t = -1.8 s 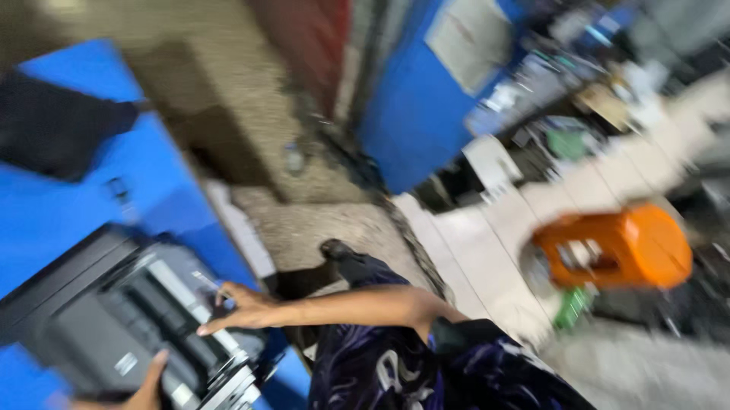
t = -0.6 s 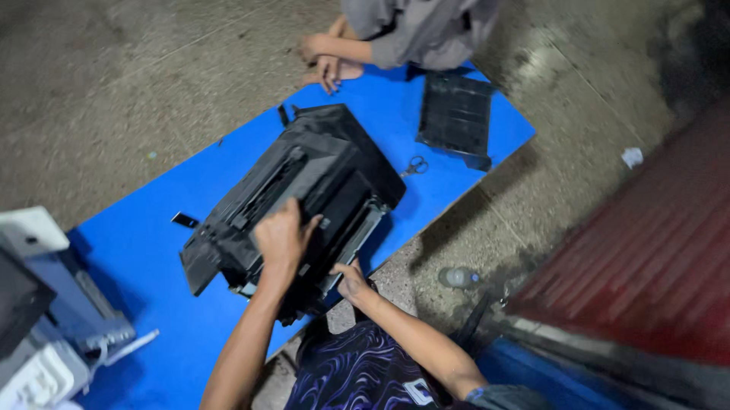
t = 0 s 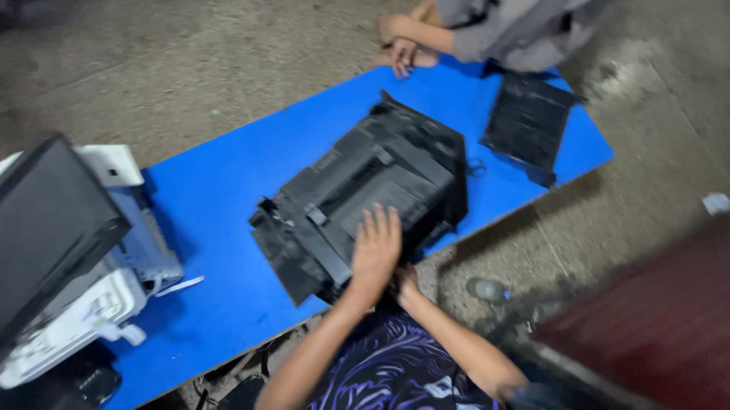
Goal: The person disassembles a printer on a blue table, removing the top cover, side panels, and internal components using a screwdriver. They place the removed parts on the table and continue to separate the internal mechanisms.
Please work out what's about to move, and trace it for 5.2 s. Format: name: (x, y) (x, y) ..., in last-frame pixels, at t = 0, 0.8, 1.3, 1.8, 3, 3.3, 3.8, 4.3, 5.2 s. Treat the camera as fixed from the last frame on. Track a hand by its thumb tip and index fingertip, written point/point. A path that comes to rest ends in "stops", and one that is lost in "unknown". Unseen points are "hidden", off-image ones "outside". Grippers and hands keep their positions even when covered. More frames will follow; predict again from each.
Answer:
black printer: (363, 199) (374, 217) (371, 204) (341, 203) (338, 185) (333, 189) (346, 176) stops
left hand: (389, 236)/(389, 207) (402, 263)/(412, 235) (387, 259)/(407, 232) (344, 264)/(355, 224) (300, 296)/(294, 286) (295, 293)/(290, 282) (329, 225)/(311, 210) (317, 199)/(290, 194) (299, 215)/(284, 199)
right hand: (390, 255)/(389, 250) (471, 185)/(479, 172) (489, 187)/(466, 176) (435, 230)/(442, 201) (306, 225)/(312, 193) (316, 225)/(321, 200) (356, 225)/(357, 208) (400, 215)/(382, 195) (394, 159)/(389, 148)

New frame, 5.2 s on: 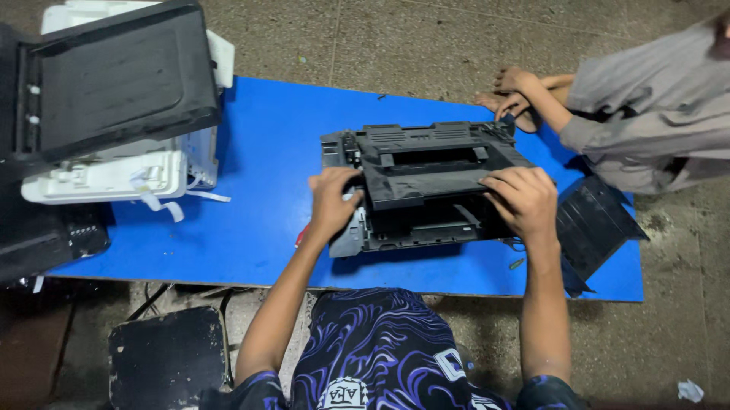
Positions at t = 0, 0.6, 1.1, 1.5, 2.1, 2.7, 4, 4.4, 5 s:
black printer: (428, 188) (424, 187) (423, 184) (415, 186) (418, 189) (419, 185) (409, 186) (416, 188) (422, 190)
left hand: (359, 195)/(355, 174) (366, 171)/(360, 160) (371, 167)/(373, 160) (371, 169)/(374, 161) (379, 167)/(382, 165) (379, 163)/(383, 161) (363, 166)/(361, 166) (360, 166)/(362, 166) (359, 169)/(358, 160)
right hand: (484, 194)/(487, 182) (488, 203)/(491, 189) (415, 222)/(416, 193) (406, 213)/(392, 180) (405, 213)/(392, 182) (399, 207)/(388, 179) stops

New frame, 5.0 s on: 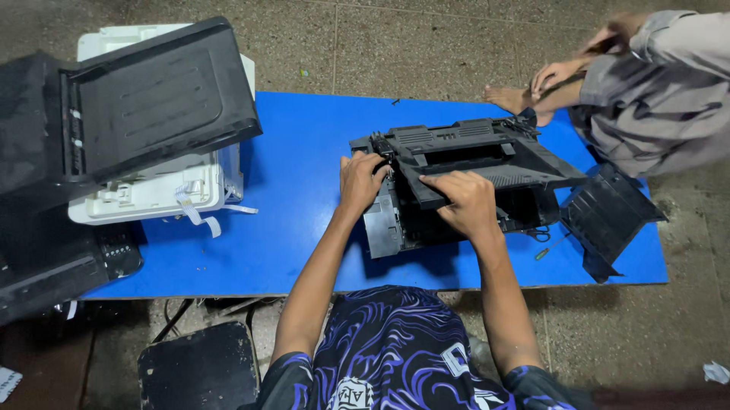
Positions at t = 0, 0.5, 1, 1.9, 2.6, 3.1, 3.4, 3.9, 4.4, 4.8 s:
left hand: (389, 170)/(387, 162) (394, 163)/(392, 155) (392, 164)/(396, 154) (395, 165)/(395, 158) (395, 166)/(394, 160) (372, 169)/(370, 161) (385, 170)/(385, 168) (388, 170)/(387, 169) (396, 170)/(384, 174) (397, 172)/(382, 176)
right hand: (439, 200)/(425, 180) (413, 220)/(419, 209) (387, 196)/(393, 169) (382, 196)/(395, 170) (378, 199)/(393, 164) (382, 198)/(396, 171) (386, 193)/(397, 173) (389, 187)/(396, 173) (387, 180)/(400, 165) (383, 188)/(396, 176)

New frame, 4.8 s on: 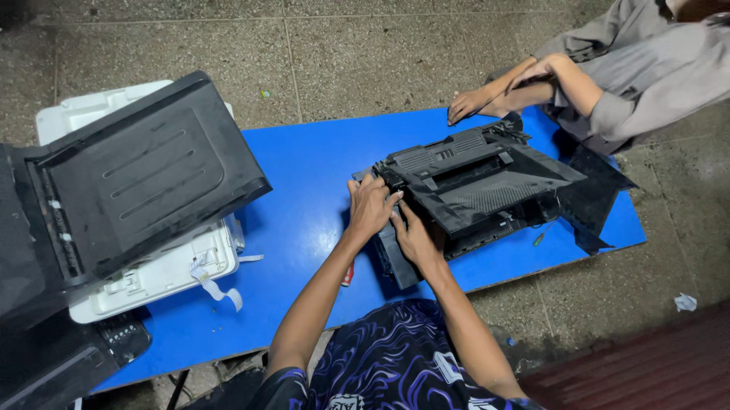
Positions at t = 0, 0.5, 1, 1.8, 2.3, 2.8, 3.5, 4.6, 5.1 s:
black printer: (459, 199) (456, 200) (456, 204) (461, 203) (490, 208) (483, 204) (448, 196) (440, 191) (440, 193)
left hand: (402, 195)/(387, 201) (401, 194)/(388, 200) (425, 224)/(415, 201) (408, 205)/(408, 194) (426, 227)/(412, 226) (501, 188)/(486, 187) (457, 202)/(441, 191) (458, 207)/(463, 194) (460, 190)/(463, 186)
right hand: (392, 213)/(400, 198) (389, 215)/(403, 190) (464, 234)/(467, 214) (490, 217)/(489, 196) (545, 186)/(549, 168) (526, 169)/(542, 138) (488, 177)/(494, 163) (490, 166)/(490, 170) (494, 164)/(493, 171)

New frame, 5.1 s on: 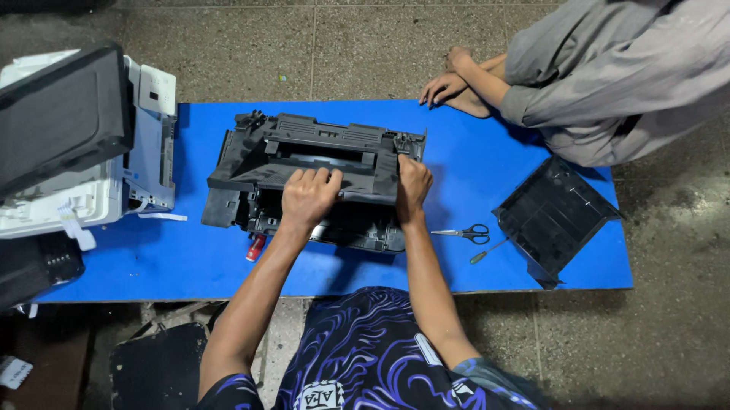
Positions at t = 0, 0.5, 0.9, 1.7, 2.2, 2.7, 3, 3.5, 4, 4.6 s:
thin dark-handled screwdriver: (486, 253) (486, 253) (495, 248) (397, 185) (382, 188) (381, 191) (374, 196) hidden hidden hidden
left hand: (332, 181)/(332, 177) (335, 183)/(331, 180) (333, 183)/(330, 178) (329, 185)/(323, 179) (324, 194)/(322, 182) (322, 197)/(322, 186) (321, 196)/(322, 189) (326, 192)/(326, 191) (328, 194)/(330, 191) (327, 197)/(331, 195)
right hand: (401, 161)/(402, 169) (402, 160)/(403, 167) (467, 239)/(488, 232) (407, 206)/(406, 182) (391, 200)/(388, 171) (390, 200)/(387, 170) (383, 200)/(383, 174) (371, 200)/(379, 187) (375, 206)/(371, 194) (374, 205)/(372, 192)

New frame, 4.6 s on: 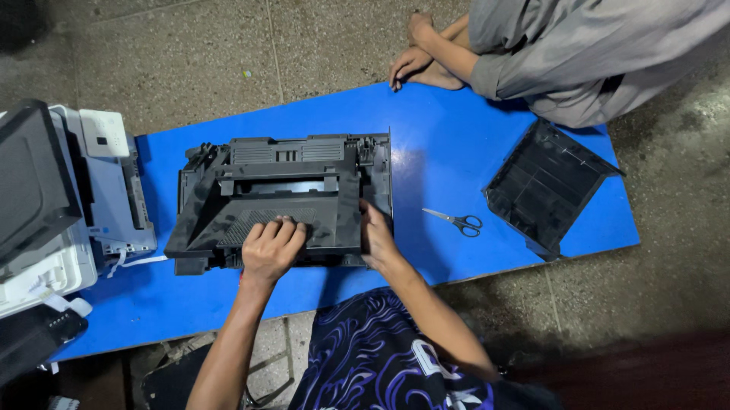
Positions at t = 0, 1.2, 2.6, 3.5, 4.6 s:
black printer: (285, 205) (275, 214) (289, 207) (260, 211) (259, 212)
left hand: (295, 226)/(298, 223) (314, 232)/(301, 214) (257, 217)/(231, 197) (251, 246)/(211, 205) (252, 246)/(211, 206)
right hand: (352, 213)/(347, 199) (359, 252)/(380, 250) (270, 215)/(274, 204) (255, 222)/(262, 196) (257, 227)/(265, 199)

